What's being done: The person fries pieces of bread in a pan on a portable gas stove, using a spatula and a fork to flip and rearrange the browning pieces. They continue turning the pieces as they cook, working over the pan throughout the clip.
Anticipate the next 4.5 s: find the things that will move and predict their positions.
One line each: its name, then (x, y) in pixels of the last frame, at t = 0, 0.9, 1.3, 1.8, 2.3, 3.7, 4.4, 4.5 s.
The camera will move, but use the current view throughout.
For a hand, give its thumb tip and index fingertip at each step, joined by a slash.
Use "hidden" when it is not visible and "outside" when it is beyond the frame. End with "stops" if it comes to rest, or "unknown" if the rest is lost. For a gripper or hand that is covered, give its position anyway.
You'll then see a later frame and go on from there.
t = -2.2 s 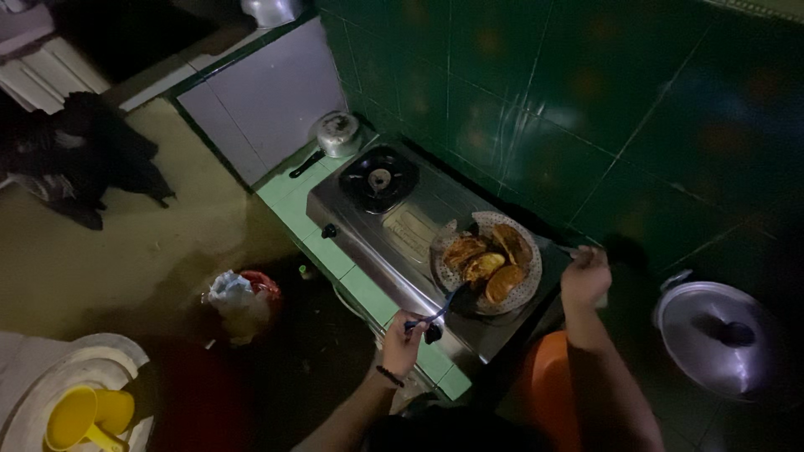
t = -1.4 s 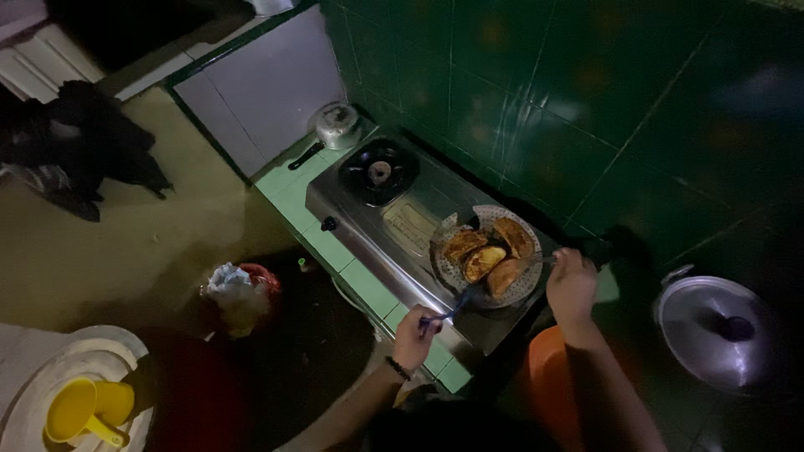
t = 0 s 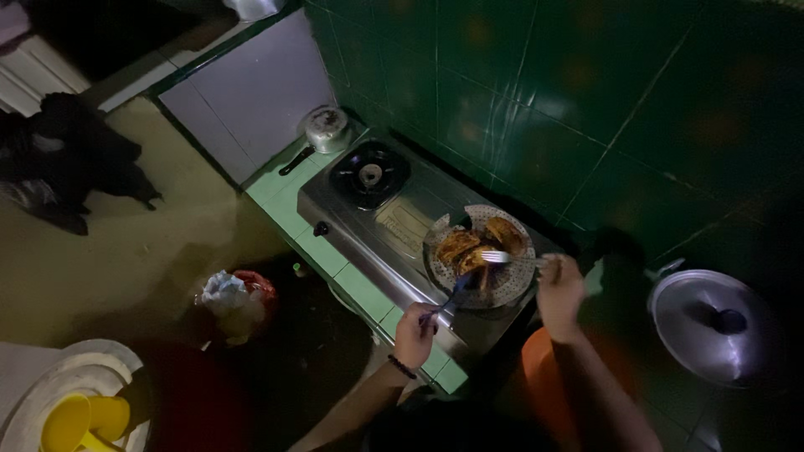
blue plastic spatula: (452, 296) (440, 292) (439, 290) (458, 294) (461, 290) (456, 293) (420, 265) (423, 264)
metal fork: (510, 259) (508, 260) (510, 254) (514, 257) (524, 256) (513, 256) (500, 234) (501, 235)
fried bread slice: (487, 271) (475, 262) stops
left hand: (434, 316)/(434, 309) (424, 310)/(421, 310) (423, 311)/(418, 309) (439, 319)/(442, 311) (439, 322)/(443, 311) (434, 320)/(436, 311) (408, 277)/(401, 281) (411, 278)/(402, 283)
right hand: (550, 263)/(547, 260) (531, 266)/(527, 257) (549, 261)/(548, 258) (552, 264)/(550, 262) (555, 258)/(548, 258) (551, 254)/(554, 249) (532, 228)/(537, 223) (527, 229)/(529, 230)

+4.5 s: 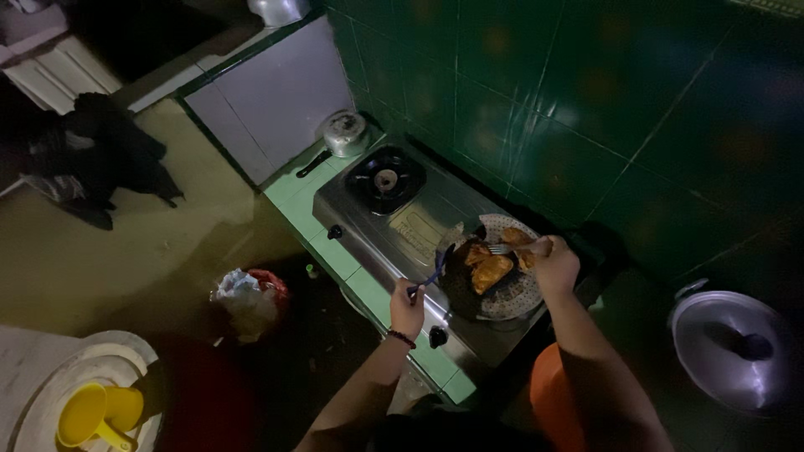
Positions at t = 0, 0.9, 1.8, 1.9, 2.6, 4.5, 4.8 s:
blue plastic spatula: (435, 274) (440, 257) (436, 275) (436, 276) (435, 271) (454, 272) (443, 270)
metal fork: (515, 247) (485, 228) (501, 247) (512, 246) (554, 258) (525, 256) (496, 252)
fried bread slice: (519, 244) (519, 244) (519, 244) (519, 244) (517, 248) (487, 247) (469, 248)
left hand: (422, 287)/(413, 292) (425, 274)/(420, 271) (424, 292)/(418, 296) (422, 291)/(417, 297) (421, 292)/(417, 294) (443, 278)/(437, 280) (431, 276)/(423, 277)
right hand: (542, 242)/(544, 243) (517, 233)/(515, 227) (524, 256)/(522, 249) (537, 248)/(536, 243) (609, 293)/(597, 280) (549, 263)/(578, 256) (532, 257)/(536, 251)

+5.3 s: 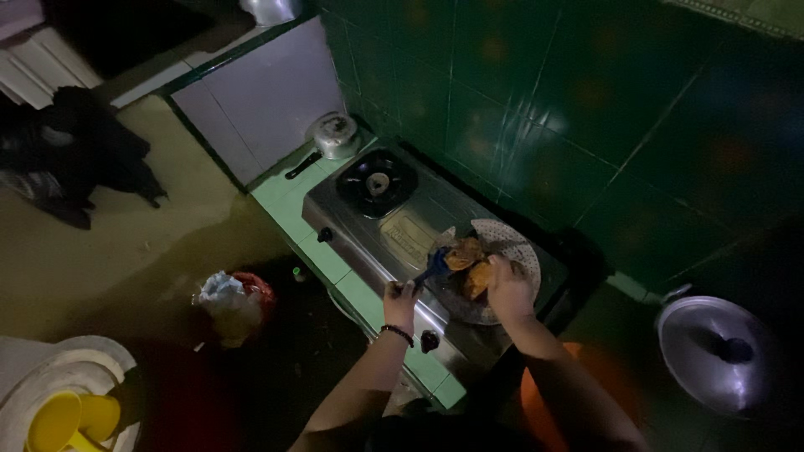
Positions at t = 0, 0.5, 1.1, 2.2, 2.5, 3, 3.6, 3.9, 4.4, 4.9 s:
blue plastic spatula: (431, 269) (428, 272) (430, 266) (432, 267) (434, 283) (436, 292) (444, 303) (442, 302) (445, 303) (442, 295)
metal fork: (487, 257) (513, 243) (520, 246) (500, 254) (501, 254) (512, 251) (500, 295) (476, 302) (497, 287) (520, 284)
left hand: (411, 282)/(405, 282) (410, 282)/(405, 286) (408, 279)/(403, 284) (417, 282)/(410, 283) (422, 298)/(416, 293) (425, 304)/(422, 299) (422, 324)/(417, 325) (421, 322)/(415, 326) (419, 326)/(415, 328) (417, 313)/(412, 319)
right hand: (493, 267)/(496, 258) (531, 249)/(533, 244) (542, 250)/(537, 248) (526, 260)/(530, 251) (521, 268)/(540, 251) (551, 254)/(548, 253) (505, 308)/(508, 295) (483, 328)/(478, 313) (533, 285)/(538, 278) (548, 282)/(540, 285)

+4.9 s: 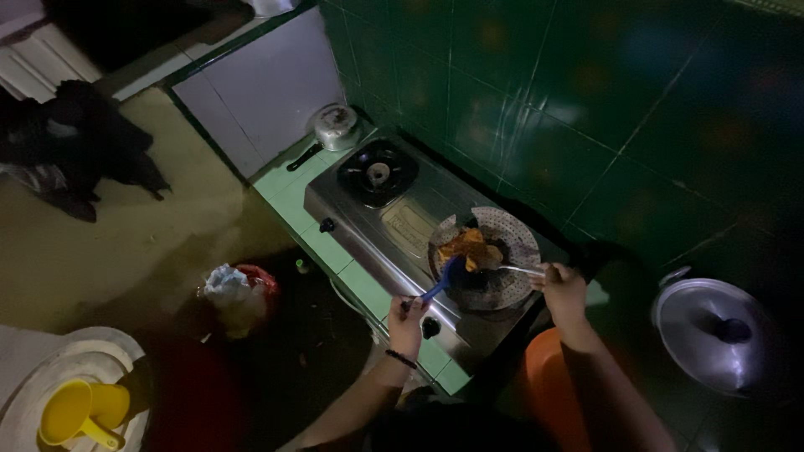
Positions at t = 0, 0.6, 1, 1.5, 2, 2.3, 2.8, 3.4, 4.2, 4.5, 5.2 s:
blue plastic spatula: (442, 280) (456, 272) (464, 268) (461, 275) (462, 277) (463, 277) (463, 276) (462, 275) (422, 265) stops
metal fork: (519, 269) (524, 267) (542, 263) (549, 265) (555, 265) (557, 264) (543, 260) (534, 266) hidden hidden (478, 250)
fried bread slice: (481, 256) (483, 258) (497, 256) (498, 259) stops
left hand: (418, 299)/(413, 304) (432, 291)/(427, 298) (442, 285)/(437, 288) (439, 294)/(433, 295) (439, 292)/(433, 293) (440, 295)/(432, 295) (439, 295)/(433, 297) (439, 295)/(433, 295) (406, 288)/(402, 290) stops
right hand: (547, 266)/(539, 269) (562, 264)/(553, 267) (582, 269)/(570, 269) (573, 271)/(573, 269) (589, 267)/(587, 264) (597, 264)/(597, 261) (572, 258)/(571, 262) (561, 261)/(561, 264) (475, 250)/(480, 244) (456, 265)/(455, 257) (503, 236)/(506, 239)

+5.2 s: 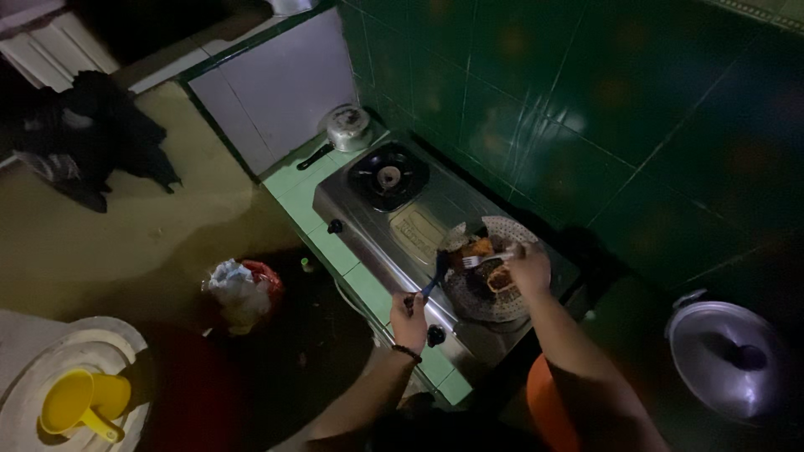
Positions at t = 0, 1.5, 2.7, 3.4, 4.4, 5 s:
blue plastic spatula: (436, 275) (456, 276) (461, 286) (463, 284) (441, 288) (458, 294)
metal fork: (487, 259) (540, 254) (515, 252) (515, 252) (527, 281) (558, 270)
fried bread slice: (474, 251) (490, 259) (481, 258) stops
left hand: (419, 294)/(415, 298) (444, 289)/(434, 294) (448, 308)/(442, 299) (447, 312)/(442, 305) (419, 303)/(414, 308) (435, 308)/(430, 309)
right hand: (513, 246)/(516, 248) (576, 248)/(577, 248) (545, 246)/(551, 245) (555, 252)/(557, 252) (566, 278)/(568, 277) (591, 277)/(587, 276)

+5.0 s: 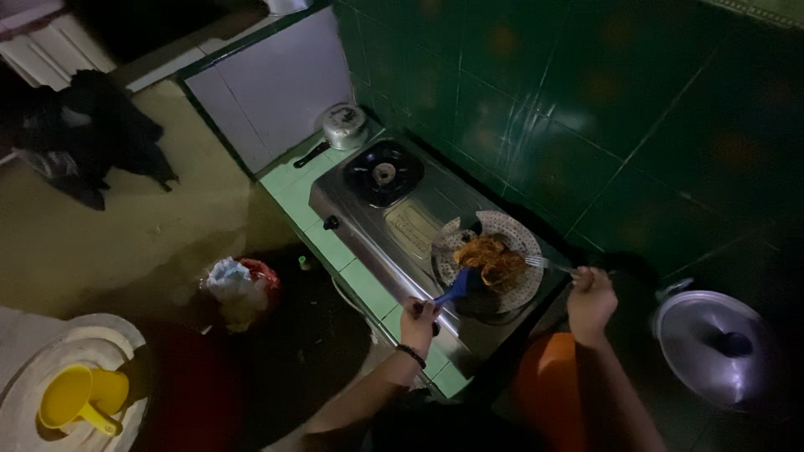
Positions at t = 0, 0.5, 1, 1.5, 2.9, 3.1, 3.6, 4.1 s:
blue plastic spatula: (454, 289) (461, 289) (452, 298) (448, 295) (452, 290) (452, 287) (446, 267) (443, 263)
metal fork: (553, 265) (550, 270) (542, 276) (540, 275) (533, 281) (539, 281) (520, 264) (525, 253)
left hand: (431, 303)/(426, 304) (438, 304)/(436, 307) (428, 309)/(424, 313) (422, 308)/(418, 311) (421, 304)/(417, 306) (419, 300)/(414, 304) (421, 283)/(415, 287) (418, 282)/(413, 286)
right hand: (585, 271)/(581, 270) (580, 276)/(579, 276) (574, 286)/(571, 285) (581, 286)/(575, 287) (566, 282)/(561, 281) (569, 283)/(565, 283) (547, 261)/(553, 265) (552, 251)/(553, 252)

